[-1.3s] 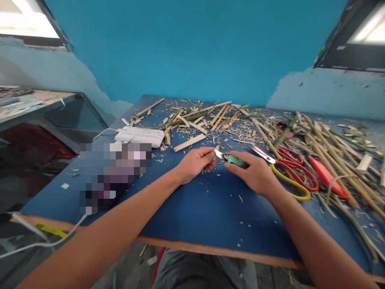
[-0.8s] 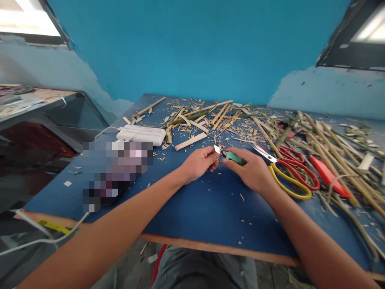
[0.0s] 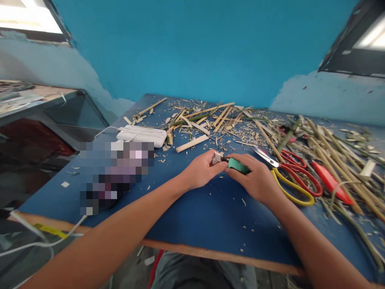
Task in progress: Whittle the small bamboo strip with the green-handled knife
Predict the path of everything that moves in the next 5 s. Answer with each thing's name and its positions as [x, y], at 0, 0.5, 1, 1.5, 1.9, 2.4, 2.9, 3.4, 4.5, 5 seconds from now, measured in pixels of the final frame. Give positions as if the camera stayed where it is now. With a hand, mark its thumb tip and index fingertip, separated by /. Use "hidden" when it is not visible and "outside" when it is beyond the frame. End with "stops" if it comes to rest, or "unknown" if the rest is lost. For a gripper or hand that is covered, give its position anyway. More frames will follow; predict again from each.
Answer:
green-handled knife: [235, 165] [234, 164] [239, 156] [237, 162] stops
left hand: [228, 164]/[218, 165] [227, 163]/[216, 166] [222, 156]/[216, 162] [225, 155]/[225, 156] [222, 153]/[220, 155] [223, 155]/[222, 157] [220, 151]/[219, 153] [222, 157]/[221, 159] [225, 157]/[222, 162] [228, 161]/[225, 168]
right hand: [228, 169]/[226, 158] [228, 168]/[226, 157] [231, 161]/[233, 151] [230, 166]/[230, 158] [230, 167]/[229, 159] [228, 164]/[227, 156] [230, 167]/[228, 159] [230, 167]/[228, 159] [232, 166]/[230, 158] [229, 164]/[228, 158]

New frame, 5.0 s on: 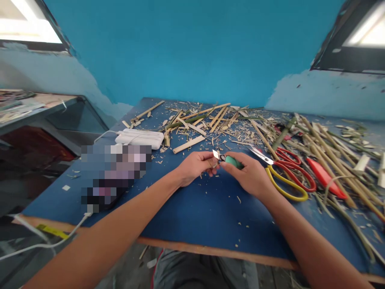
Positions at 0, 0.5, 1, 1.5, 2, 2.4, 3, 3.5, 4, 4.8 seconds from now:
small bamboo strip: [213, 158] [213, 158] [211, 157] [208, 156] [210, 153] [211, 152] [210, 156] [210, 149] [211, 153] [212, 154]
left hand: [221, 160]/[219, 167] [220, 158]/[218, 164] [223, 163]/[215, 164] [220, 160]/[206, 164] [211, 153]/[212, 157] [213, 154]/[214, 161] [218, 158]/[213, 159] [210, 153]/[211, 156] [214, 149]/[213, 159] [218, 155]/[214, 160]

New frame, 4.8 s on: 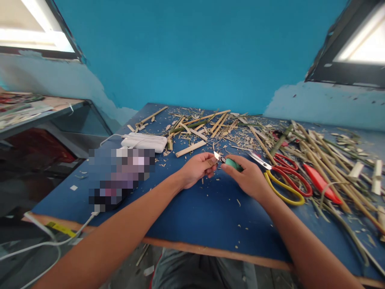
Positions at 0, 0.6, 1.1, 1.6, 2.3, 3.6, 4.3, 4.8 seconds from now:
left hand: [220, 158]/[216, 163] [217, 154]/[215, 158] [218, 156]/[219, 159] [218, 156]/[220, 161] [214, 152]/[213, 158] [216, 154]/[217, 160] [220, 155]/[223, 154] [219, 154]/[220, 160]

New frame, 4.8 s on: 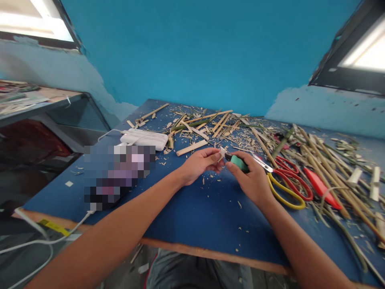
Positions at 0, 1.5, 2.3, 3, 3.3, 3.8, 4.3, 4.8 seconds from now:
green-handled knife: [236, 161] [234, 162] [234, 163] [242, 158] [250, 158] [242, 163] [239, 161] [234, 163]
small bamboo strip: [221, 155] [219, 158] [217, 156] [228, 183] [226, 180] [228, 160] [220, 155] [217, 156]
left hand: [223, 155]/[224, 160] [221, 156]/[223, 159] [221, 163]/[223, 155] [228, 188]/[229, 184] [229, 181]/[228, 182] [232, 166]/[229, 162] [225, 155]/[225, 157] [221, 155]/[220, 162]
right hand: [229, 164]/[231, 155] [227, 166]/[230, 157] [228, 166]/[230, 158] [236, 160]/[238, 154] [235, 164]/[242, 152] [231, 165]/[235, 161] [233, 164]/[233, 156] [230, 165]/[230, 159]

